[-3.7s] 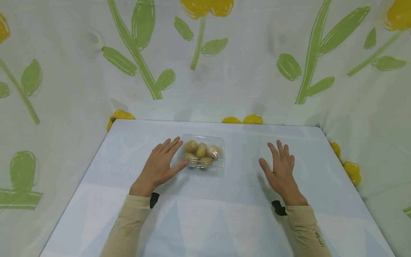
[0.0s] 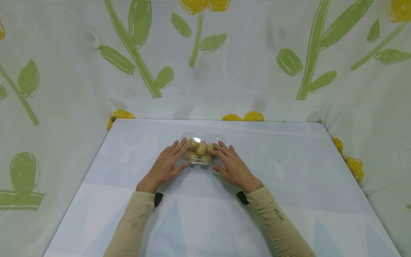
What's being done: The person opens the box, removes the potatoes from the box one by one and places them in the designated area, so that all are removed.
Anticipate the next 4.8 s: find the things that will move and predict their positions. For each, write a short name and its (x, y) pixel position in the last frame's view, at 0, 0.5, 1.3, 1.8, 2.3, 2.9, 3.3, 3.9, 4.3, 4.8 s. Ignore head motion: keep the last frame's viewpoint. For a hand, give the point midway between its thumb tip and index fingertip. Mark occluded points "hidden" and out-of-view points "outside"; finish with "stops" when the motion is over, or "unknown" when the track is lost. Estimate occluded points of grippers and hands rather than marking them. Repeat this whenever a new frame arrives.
left hand: (186, 155) (187, 155) (187, 155) (186, 154) (187, 153) (186, 154) (184, 150) (183, 144) (180, 138) (178, 126)
right hand: (210, 161) (210, 160) (210, 160) (211, 159) (210, 158) (211, 158) (211, 157) (217, 146) (224, 140) (226, 129)

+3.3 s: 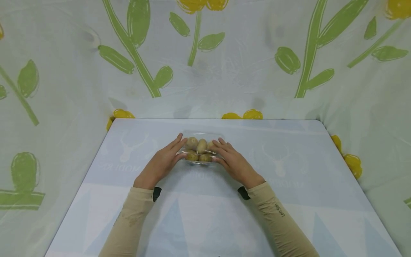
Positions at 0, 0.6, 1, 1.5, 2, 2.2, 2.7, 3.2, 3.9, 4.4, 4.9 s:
left hand: (184, 149) (183, 143) (180, 136) (177, 125) (179, 118) (180, 118) (182, 123) (183, 127) (182, 133) (182, 135) (182, 141)
right hand: (211, 155) (216, 144) (223, 138) (225, 128) (226, 121) (226, 122) (223, 129) (221, 134) (220, 139) stops

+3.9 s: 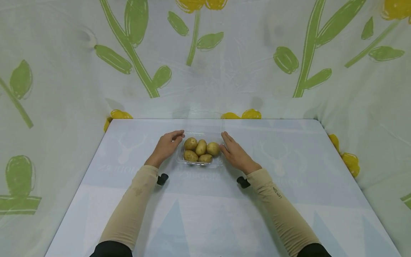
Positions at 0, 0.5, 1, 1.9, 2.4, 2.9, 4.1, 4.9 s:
left hand: (181, 134) (180, 135) (181, 141) (184, 152) unknown
right hand: (220, 139) (220, 139) (220, 139) (216, 143) (210, 148) (209, 149) (209, 150) (207, 152)

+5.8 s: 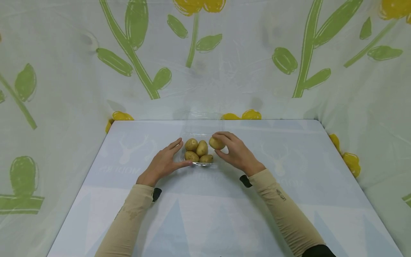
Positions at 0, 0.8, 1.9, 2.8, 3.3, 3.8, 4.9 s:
round yellow potato: (217, 143) (231, 137) (244, 135) (240, 140) stops
right hand: (213, 144) (227, 139) (239, 137) (237, 141) stops

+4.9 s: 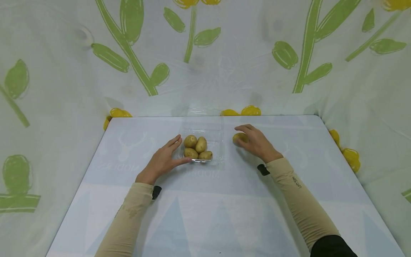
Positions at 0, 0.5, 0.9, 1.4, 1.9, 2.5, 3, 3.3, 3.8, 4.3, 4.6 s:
right hand: (235, 136) (231, 131) (226, 129) (216, 132) (207, 142) (201, 155) (200, 159) (202, 159) (202, 157) stops

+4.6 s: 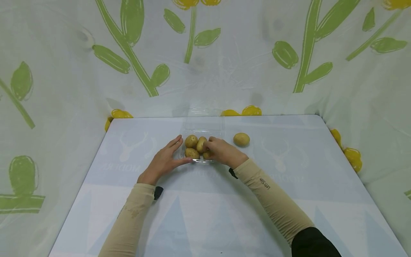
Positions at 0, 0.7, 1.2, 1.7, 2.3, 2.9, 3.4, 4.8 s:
small yellow potato: (208, 154) (209, 154) (210, 154) (209, 150) (210, 146) (226, 142) (240, 141) (241, 149)
right hand: (205, 156) (205, 156) (206, 155) (206, 153) (207, 149) (221, 144) (235, 142) (237, 150)

